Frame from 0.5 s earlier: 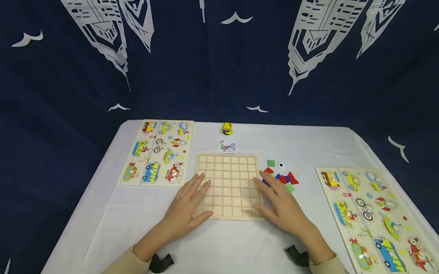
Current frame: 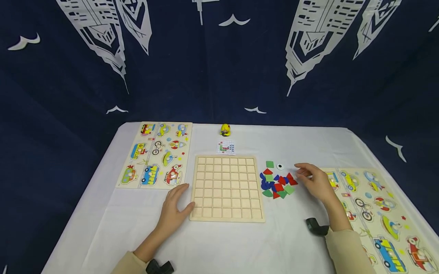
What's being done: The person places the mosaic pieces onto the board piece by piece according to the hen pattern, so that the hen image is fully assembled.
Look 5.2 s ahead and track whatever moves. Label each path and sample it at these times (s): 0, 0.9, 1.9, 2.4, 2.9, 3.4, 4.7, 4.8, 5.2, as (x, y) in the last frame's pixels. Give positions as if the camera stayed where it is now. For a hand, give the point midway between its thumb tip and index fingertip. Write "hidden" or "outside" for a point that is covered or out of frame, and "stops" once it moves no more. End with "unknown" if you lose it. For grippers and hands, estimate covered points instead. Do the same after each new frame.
red triangle tile: (289, 176) (290, 176) (291, 173) (293, 171) (265, 165) (202, 172) (201, 176) stops
left hand: (196, 194) (200, 200) stops
right hand: (301, 170) (296, 175) (296, 173) (297, 173) (269, 168) (210, 173) (241, 169) (255, 168) (287, 164)

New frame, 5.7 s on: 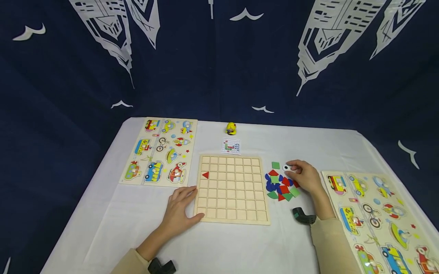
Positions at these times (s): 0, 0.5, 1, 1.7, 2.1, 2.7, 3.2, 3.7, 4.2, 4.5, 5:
white eye tile: (287, 167) (287, 167) (278, 164) (216, 173) (213, 174) stops
right hand: (292, 168) (292, 168) (281, 166) (220, 174) (217, 176) (238, 176) (297, 182) (303, 184) (303, 183) stops

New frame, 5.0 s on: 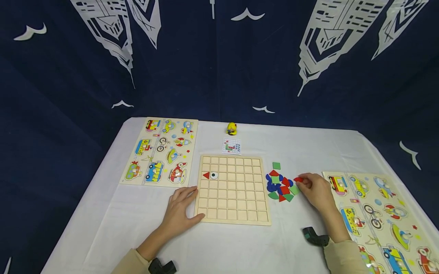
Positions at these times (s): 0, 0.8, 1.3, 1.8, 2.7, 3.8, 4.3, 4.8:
red quarter-circle tile: (299, 180) (252, 161) (216, 165) (215, 167) stops
light green square tile: (294, 190) (294, 190) (294, 190) (294, 190) (294, 190) (295, 189) (296, 187) (237, 182)
right hand: (303, 180) (256, 162) (220, 166) (219, 168) (249, 174) (300, 190) (300, 188) (244, 183)

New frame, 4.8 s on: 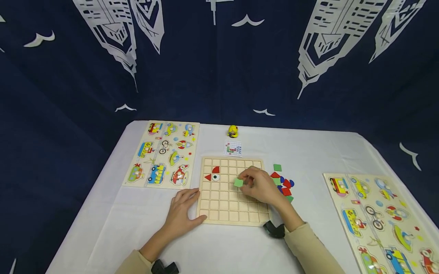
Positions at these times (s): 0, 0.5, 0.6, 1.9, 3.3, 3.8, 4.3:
light green square tile: (239, 183) (215, 184) stops
light green square tile: (276, 181) (276, 181) (276, 181) hidden (275, 180) (275, 179) (255, 180)
right hand: (245, 185) (222, 185) (221, 185) (270, 183) (282, 182) (282, 182) (261, 183)

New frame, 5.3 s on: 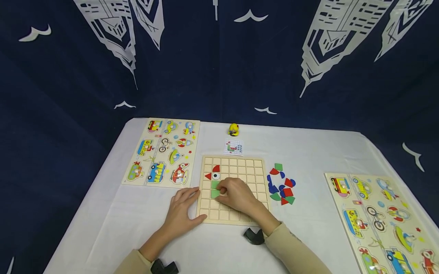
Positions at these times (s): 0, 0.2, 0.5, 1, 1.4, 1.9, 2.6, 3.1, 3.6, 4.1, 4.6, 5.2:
green quarter-circle tile: (276, 196) (276, 196) (276, 196) (276, 196) (275, 200) (257, 196) (215, 203) stops
right hand: (222, 195) (231, 195) (264, 195) (280, 200) (281, 202) (262, 200) (221, 207) (227, 205) (280, 195) (288, 166) (285, 165) (280, 167)

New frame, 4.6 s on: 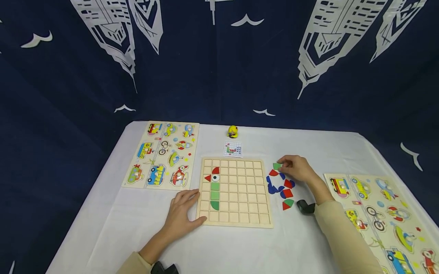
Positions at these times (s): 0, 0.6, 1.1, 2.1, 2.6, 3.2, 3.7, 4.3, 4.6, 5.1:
green square tile: (277, 166) (273, 166) (228, 200) (224, 206) stops
right hand: (284, 166) (279, 168) (236, 202) (251, 205) (295, 201) (294, 203) stops

